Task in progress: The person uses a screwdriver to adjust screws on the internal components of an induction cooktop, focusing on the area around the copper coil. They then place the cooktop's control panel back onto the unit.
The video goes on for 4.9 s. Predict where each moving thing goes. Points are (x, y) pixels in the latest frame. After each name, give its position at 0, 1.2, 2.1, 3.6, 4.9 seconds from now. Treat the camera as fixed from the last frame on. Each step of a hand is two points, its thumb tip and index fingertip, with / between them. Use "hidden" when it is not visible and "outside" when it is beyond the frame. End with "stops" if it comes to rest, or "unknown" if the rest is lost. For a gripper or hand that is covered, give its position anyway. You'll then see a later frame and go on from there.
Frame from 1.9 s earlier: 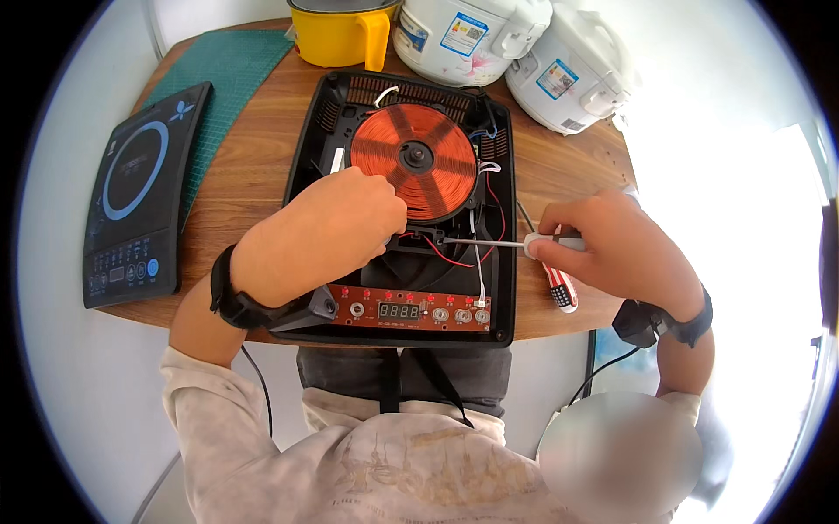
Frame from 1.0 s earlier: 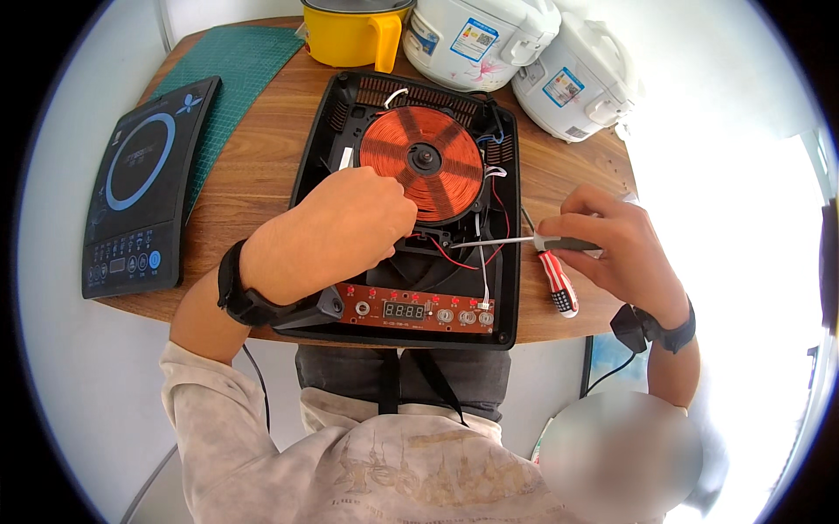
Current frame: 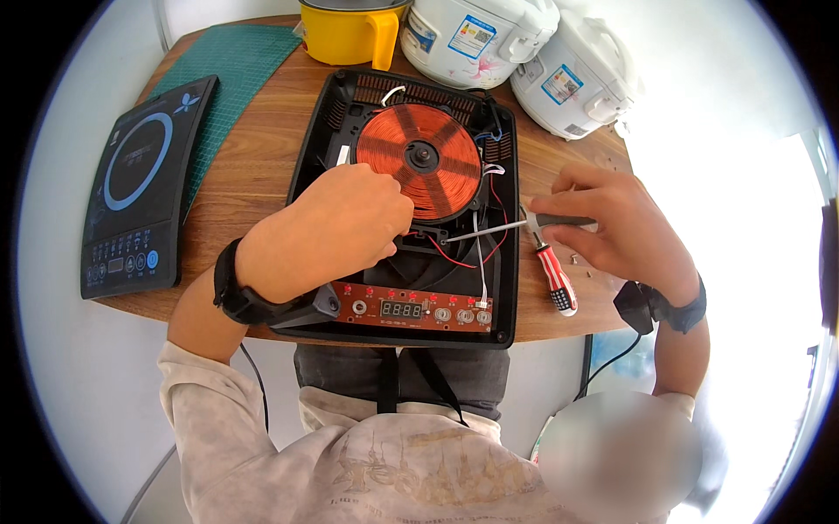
grey-handled screwdriver: (527, 223) (539, 223) (525, 215) (529, 236) (540, 256)
left hand: (383, 253)/(391, 233) (390, 253)/(395, 235) (390, 254)/(395, 235) (376, 253)/(397, 233) (357, 245)/(380, 206)
right hand: (553, 236)/(538, 210) (571, 237)/(552, 214) (557, 222)/(536, 206) (558, 247)/(542, 225) (559, 261)/(558, 251)

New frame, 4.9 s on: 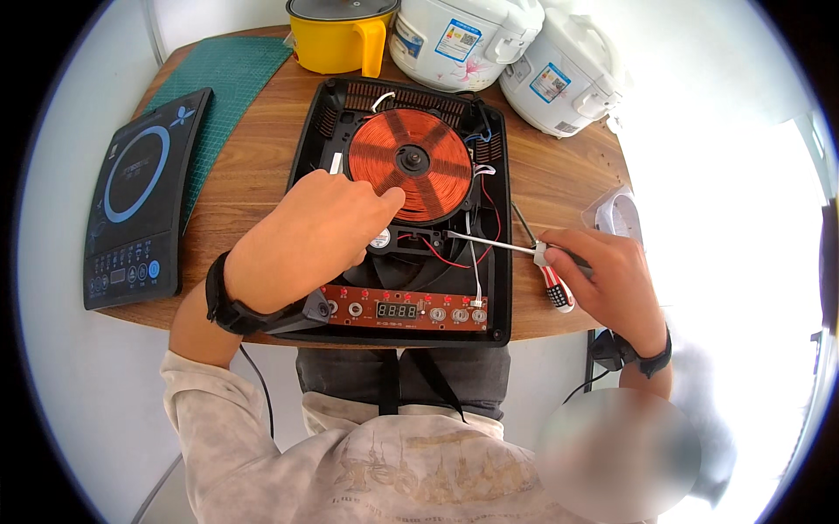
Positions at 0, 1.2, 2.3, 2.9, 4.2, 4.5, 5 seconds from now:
grey-handled screwdriver: (532, 252) (524, 253) (512, 230) (505, 219) (528, 246) (560, 270) (539, 257)
left hand: (352, 249)/(373, 209) (356, 248)/(368, 213) (360, 248)/(372, 216) (361, 250)/(374, 218) (361, 251)/(371, 219) (354, 253)/(359, 223) (346, 244)/(343, 217)
right hand: (551, 256)/(550, 246) (543, 255)/(541, 243) (542, 243)/(549, 212) (524, 234)/(539, 195) (554, 257)/(583, 233) (577, 304)/(598, 295) (540, 290)/(549, 260)

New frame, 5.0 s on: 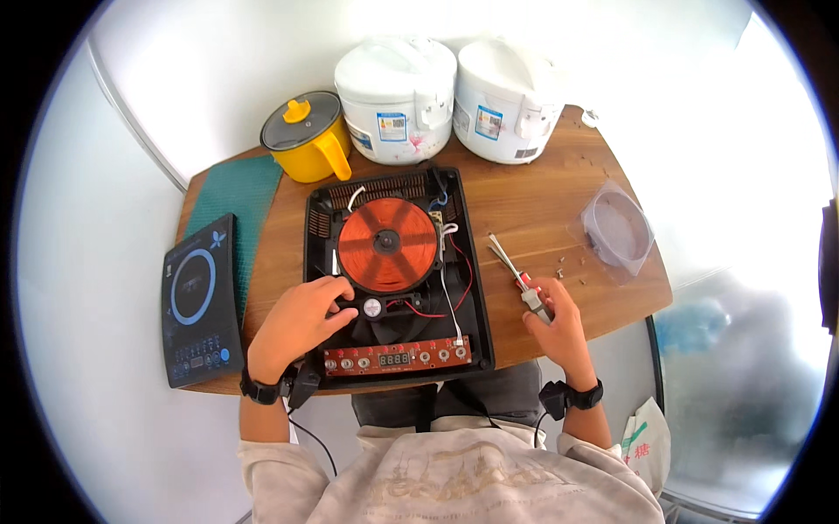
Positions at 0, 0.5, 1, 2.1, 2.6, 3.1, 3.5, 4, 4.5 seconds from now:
grey-handled screwdriver: (522, 286) (488, 266) (444, 247) (440, 238) (434, 261) (434, 275) (432, 279) (436, 273) (439, 273)
left hand: (351, 318)/(344, 299) (338, 259)/(327, 241) (335, 256)/(327, 236) (330, 240)/(334, 224) (332, 249)/(332, 227) (330, 249)/(333, 227) (329, 247)/(334, 224) (339, 246)/(336, 223) (341, 248)/(337, 226)
right hand: (529, 314)/(531, 285) (482, 290)/(489, 278) (441, 263)/(433, 238) (438, 258)/(420, 227) (429, 279)/(413, 247) (431, 292)/(409, 262) (425, 292)/(407, 262) (430, 289)/(410, 258) (432, 286)/(416, 258)

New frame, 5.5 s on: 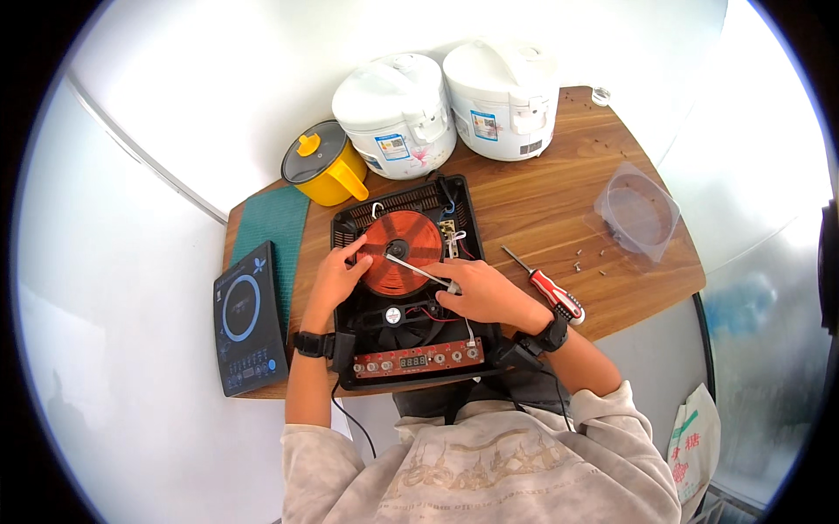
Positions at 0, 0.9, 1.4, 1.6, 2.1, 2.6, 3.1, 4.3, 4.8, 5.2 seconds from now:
grey-handled screwdriver: (446, 284) (458, 281) (460, 280) (460, 280) (459, 281) (461, 281) (461, 280) (461, 282) (463, 281) (484, 271)
left hand: (369, 261)/(364, 236) (371, 280)/(364, 251) (365, 295)/(357, 271) (367, 295)/(357, 273) (366, 293)/(362, 276) (361, 284)/(359, 273) (361, 287)/(358, 271) (356, 283)/(371, 246) (356, 279)/(373, 243) (361, 286)/(374, 245)
right hand: (441, 296)/(422, 270) (453, 293)/(434, 262) (454, 294)/(439, 264) (454, 295)/(441, 266) (455, 295)/(441, 269) (455, 291)/(436, 268) (456, 292)/(436, 267) (454, 295)/(439, 277) (455, 295)/(441, 278) (473, 289)/(461, 266)

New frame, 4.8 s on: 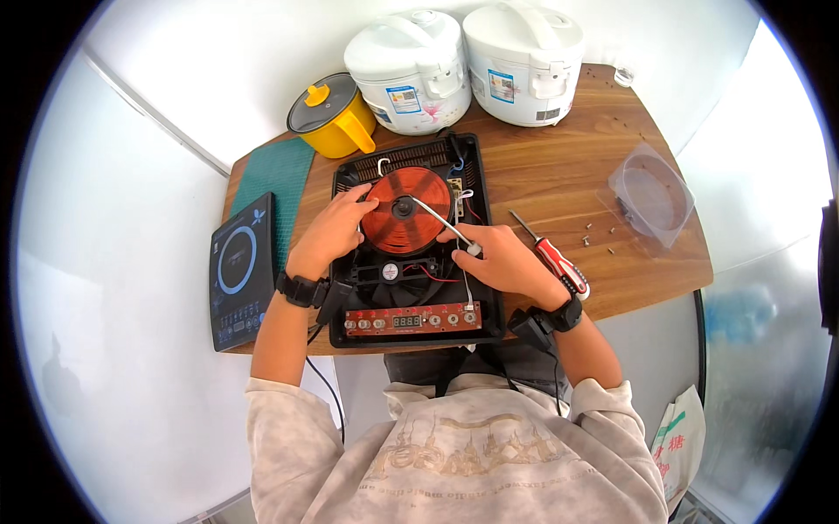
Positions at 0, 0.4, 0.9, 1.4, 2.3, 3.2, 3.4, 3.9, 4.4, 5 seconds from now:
grey-handled screwdriver: (467, 241) (489, 233) (532, 254) (600, 267) (587, 249) (608, 244) (605, 241) (598, 248) (605, 241) (589, 234)
left hand: (356, 233)/(376, 197) (360, 241)/(377, 199) (371, 221)/(375, 194) (408, 231)/(395, 172) (409, 232)/(399, 177) (417, 253)/(412, 194) (420, 252)/(415, 194) (424, 255)/(419, 198) (430, 250)/(424, 194) (419, 254)/(417, 198)
right hand: (457, 255)/(444, 236) (476, 250)/(466, 226) (527, 274)/(526, 234) (597, 286)/(598, 253) (590, 266)/(583, 235) (596, 250)/(604, 249) (594, 250)/(602, 249) (594, 257)/(600, 260) (597, 246)/(601, 250) (581, 239)/(585, 241)

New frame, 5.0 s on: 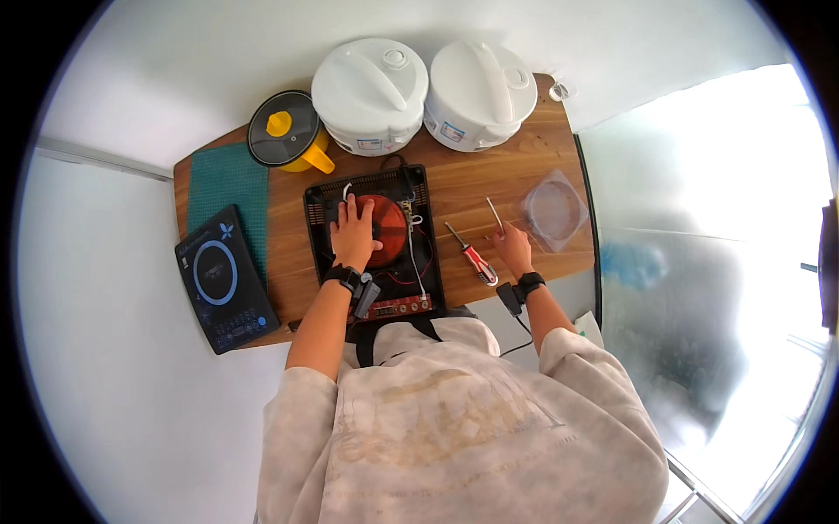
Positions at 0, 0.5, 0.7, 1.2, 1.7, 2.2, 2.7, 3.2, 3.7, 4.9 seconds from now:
grey-handled screwdriver: (502, 228) (487, 227) (488, 225) (442, 189) (390, 177) (386, 177) (390, 175) (413, 184) (479, 210) (469, 199)
left hand: (375, 248)/(370, 203) (376, 247)/(370, 203) (376, 248)/(371, 203) (380, 248)/(381, 200) (381, 248)/(383, 201) (383, 247)/(383, 200) (382, 249)/(384, 201) (382, 248)/(383, 200) (379, 247)/(384, 195) (381, 245)/(381, 190)
right hand: (496, 233)/(499, 231) (483, 237)/(488, 233) (484, 233)/(487, 233) (429, 204)/(429, 200) (393, 189)/(393, 190) (391, 189)/(392, 189) (388, 192)/(394, 186) (411, 202)/(410, 184) (481, 228)/(483, 207) (473, 217)/(480, 206)

